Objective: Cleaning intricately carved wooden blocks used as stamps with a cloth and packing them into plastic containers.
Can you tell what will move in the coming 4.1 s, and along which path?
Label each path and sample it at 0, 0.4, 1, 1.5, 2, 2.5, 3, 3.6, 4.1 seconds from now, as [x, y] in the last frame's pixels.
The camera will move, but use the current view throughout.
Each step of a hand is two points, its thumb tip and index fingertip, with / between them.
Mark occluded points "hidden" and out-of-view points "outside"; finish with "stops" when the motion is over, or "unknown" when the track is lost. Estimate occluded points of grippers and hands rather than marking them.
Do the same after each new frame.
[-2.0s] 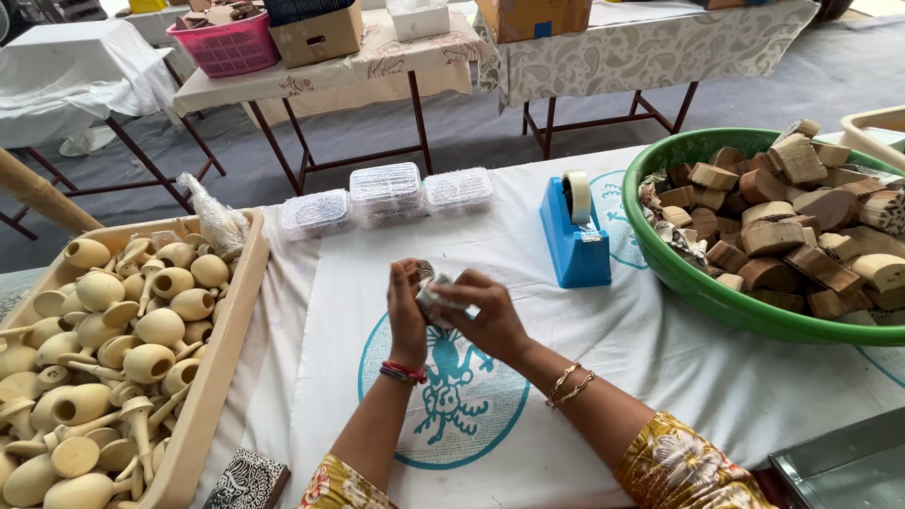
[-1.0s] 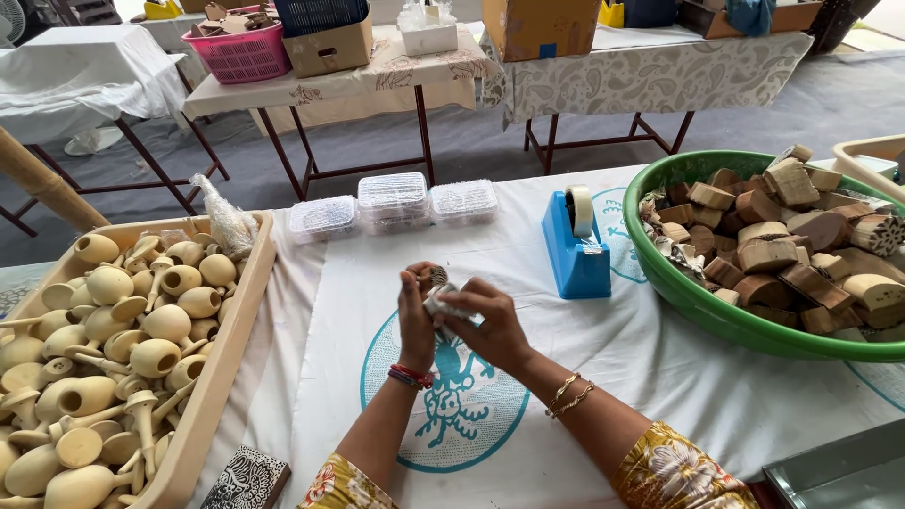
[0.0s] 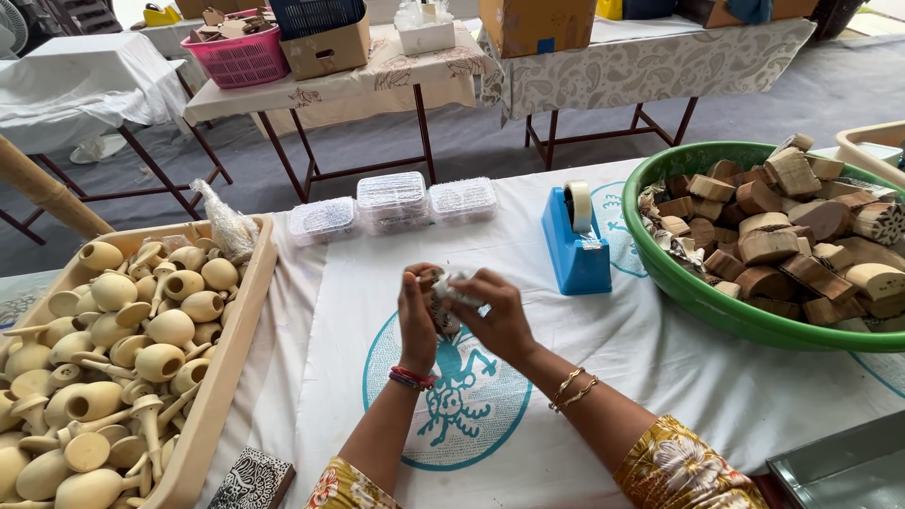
carved wooden stamp block: [436, 293] [441, 299] [437, 284] [434, 285] [458, 293] [440, 295] [431, 294] [426, 290] [425, 289]
small white cleaning cloth: [455, 288] [459, 286] [447, 305] [447, 304] [489, 266] [464, 288] [460, 291] [460, 296] [448, 303]
left hand: [405, 279]/[435, 271] [409, 274]/[447, 271] [403, 270]/[442, 269] [402, 270]/[441, 271] [464, 283]/[458, 269] [418, 268]/[444, 265] [407, 269]/[435, 265] [402, 266]/[428, 263] [394, 271]/[433, 271]
right hand: [446, 307]/[446, 286] [451, 305]/[451, 285] [443, 326]/[441, 306] [441, 327]/[439, 310] [480, 274]/[481, 257] [460, 310]/[456, 290] [454, 314]/[455, 295] [456, 312]/[453, 294] [443, 326]/[442, 306]

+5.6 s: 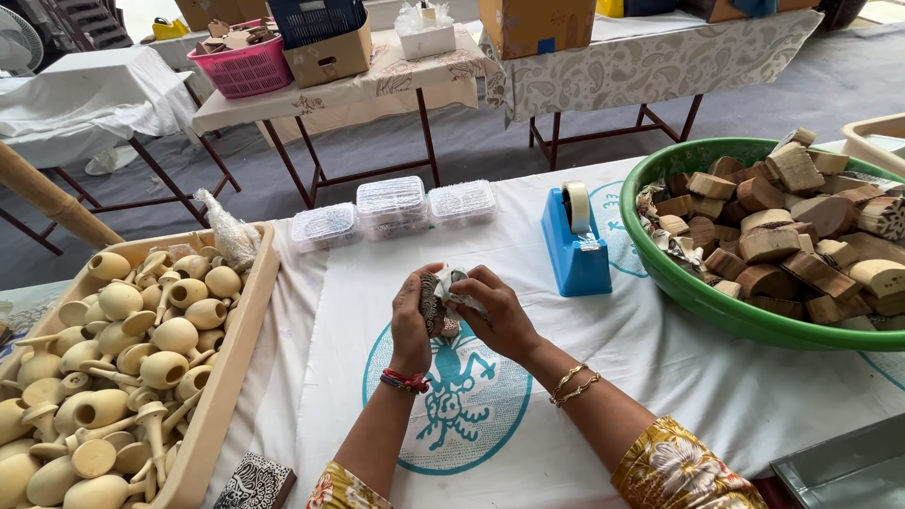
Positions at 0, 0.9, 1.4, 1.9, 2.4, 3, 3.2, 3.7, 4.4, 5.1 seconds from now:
carved wooden stamp block: [433, 303] [413, 294] [466, 285] [441, 278] [445, 279] [441, 280] [436, 278] [462, 285] [442, 276] [465, 285]
small white cleaning cloth: [452, 286] [457, 302] [495, 262] [467, 277] [479, 271] [475, 281] [471, 275] [484, 264] [467, 279] [500, 260]
left hand: [411, 276]/[440, 265] [393, 278]/[404, 264] [462, 295]/[463, 274] [437, 279]/[438, 264] [444, 283]/[442, 264] [441, 283]/[440, 265] [432, 281]/[435, 265] [457, 290]/[462, 268] [440, 279]/[444, 261] [471, 299]/[445, 257]
right hand: [450, 308]/[450, 293] [450, 313]/[448, 296] [482, 269]/[486, 257] [468, 296]/[456, 280] [473, 282]/[470, 268] [463, 290]/[463, 279] [462, 284]/[460, 272] [476, 267]/[474, 257] [458, 283]/[458, 273] [487, 259]/[490, 249]

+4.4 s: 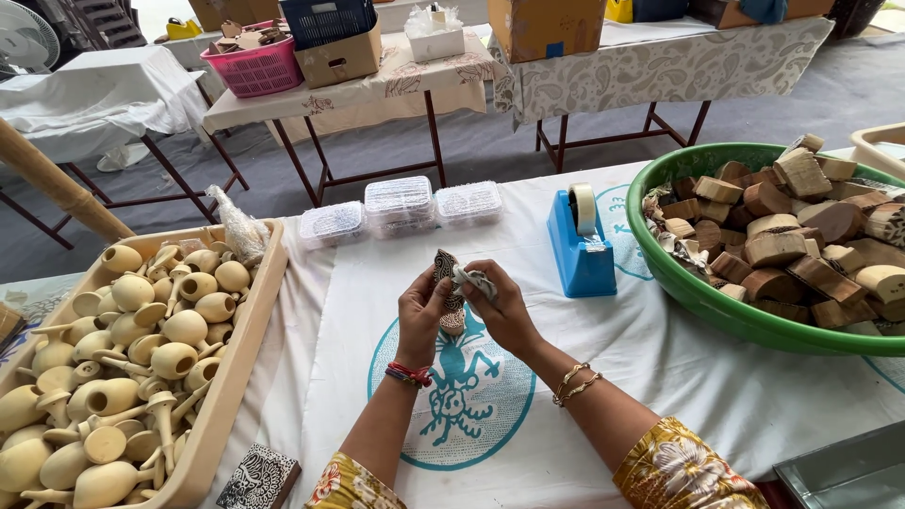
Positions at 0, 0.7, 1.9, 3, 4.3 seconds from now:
carved wooden stamp block: [448, 279] [471, 288] [465, 281] [477, 283] [449, 276]
small white cleaning cloth: [474, 281] [507, 264] [505, 265] [511, 267] [483, 284]
left hand: [447, 282]/[450, 263] [477, 302]/[452, 260] [472, 298]/[457, 264] [483, 302]/[470, 275] [450, 279]/[441, 258]
right hand: [465, 286]/[465, 275] [494, 263]/[498, 252] [497, 259]/[495, 256] [504, 252]/[498, 261] [467, 288]/[464, 279]

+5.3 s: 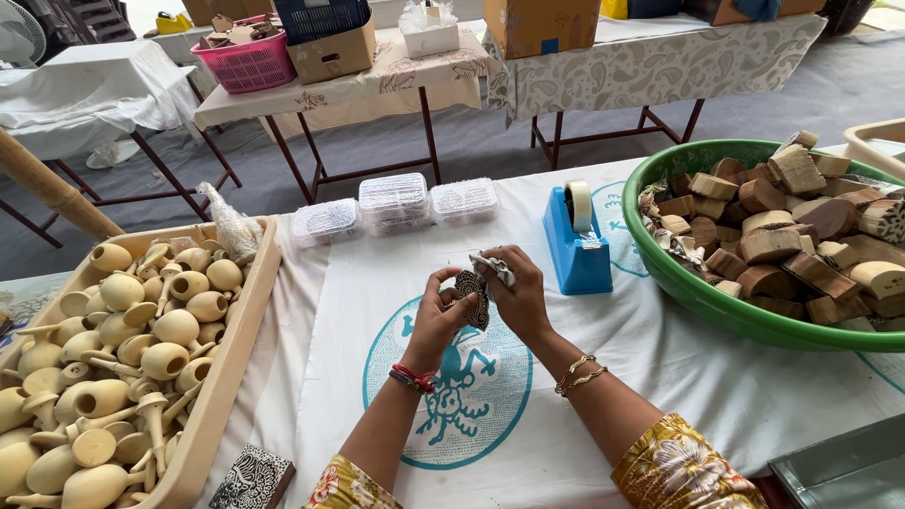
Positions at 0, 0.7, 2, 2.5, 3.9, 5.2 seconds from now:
carved wooden stamp block: [472, 298] [450, 282] [467, 296] [471, 296] [455, 289] [429, 288]
small white cleaning cloth: [492, 267] [482, 281] [499, 277] [497, 275] [476, 285] [454, 305]
left hand: [472, 296]/[464, 273] [447, 278]/[449, 257] [477, 307]/[453, 256] [473, 312]/[470, 272] [464, 293]/[452, 263] [407, 268]/[418, 255]
right hand: [478, 266]/[480, 258] [470, 284]/[467, 274] [489, 270]/[484, 270] [478, 279]/[478, 273] [471, 289]/[467, 275] [441, 311]/[441, 299]

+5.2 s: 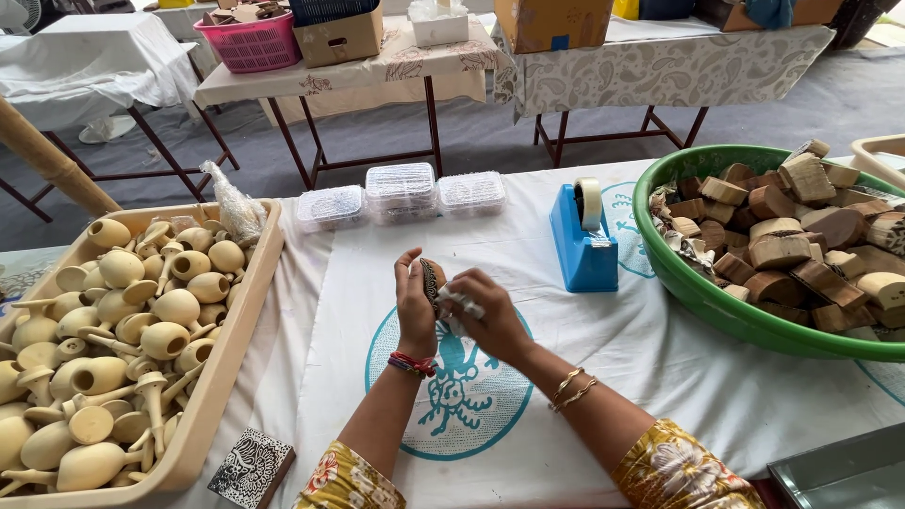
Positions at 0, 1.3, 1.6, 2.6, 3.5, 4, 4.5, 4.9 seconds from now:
carved wooden stamp block: [433, 284] [441, 286] [442, 287] [462, 300] [473, 295] [452, 282] [446, 288] [455, 294]
small white cleaning cloth: [458, 303] [458, 303] [460, 307] [479, 286] [499, 273] [494, 277] [483, 290] [478, 294]
left hand: [412, 263]/[423, 250] [422, 266]/[441, 262] [421, 267]/[441, 264] [446, 276]/[464, 278] [476, 282]/[478, 279] [475, 287]/[462, 263] [428, 264]/[441, 273] [440, 269]/[443, 283]
right hand: [445, 308]/[445, 295] [450, 314]/[447, 298] [448, 317]/[446, 301] [465, 282]/[464, 273] [482, 262]/[485, 263] [477, 281]/[476, 267] [464, 302]/[468, 286] [455, 318]/[451, 297]

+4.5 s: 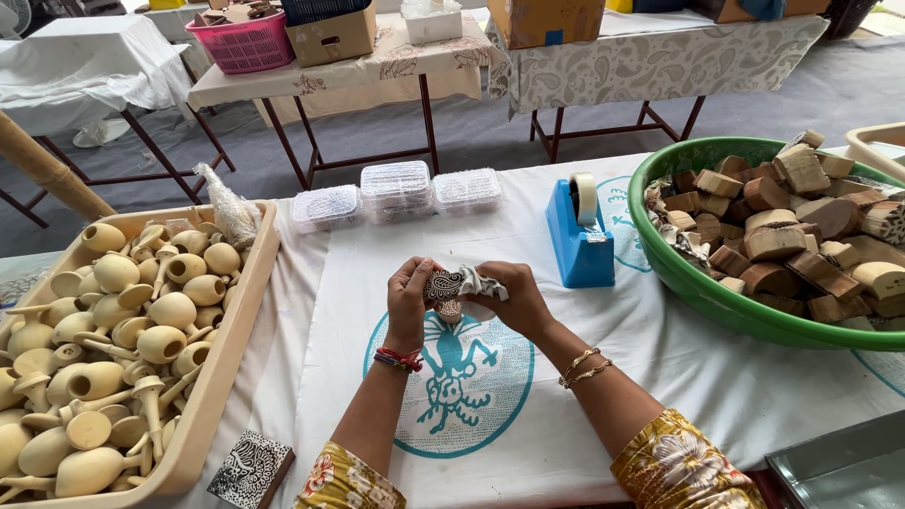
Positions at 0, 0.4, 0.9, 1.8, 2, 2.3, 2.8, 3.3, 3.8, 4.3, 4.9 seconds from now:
carved wooden stamp block: [444, 284] [453, 290] [454, 293] [448, 281] [443, 276] [446, 276] [459, 302] [435, 286] [423, 282] [435, 289] [442, 287]
small white cleaning cloth: [481, 286] [476, 290] [476, 294] [473, 283] [481, 283] [483, 280] [475, 274] [461, 283] [442, 304] [458, 308] [469, 304]
left hand: [426, 261]/[438, 270] [437, 266]/[440, 280] [438, 268]/[441, 263] [445, 270]/[448, 263] [443, 268]/[442, 258] [446, 270]/[447, 260] [455, 272]/[463, 273] [420, 263]/[423, 251] [408, 262]/[419, 256] [417, 267]/[433, 258] [431, 267]/[453, 267]
right hand: [462, 298]/[465, 282] [453, 314]/[449, 294] [446, 321]/[449, 290] [448, 308]/[451, 272] [457, 298]/[474, 280] [460, 296]/[475, 275] [468, 278]/[458, 276] [459, 283]/[449, 281] [443, 319]/[434, 300] [451, 311]/[451, 300] [444, 316]/[448, 308]

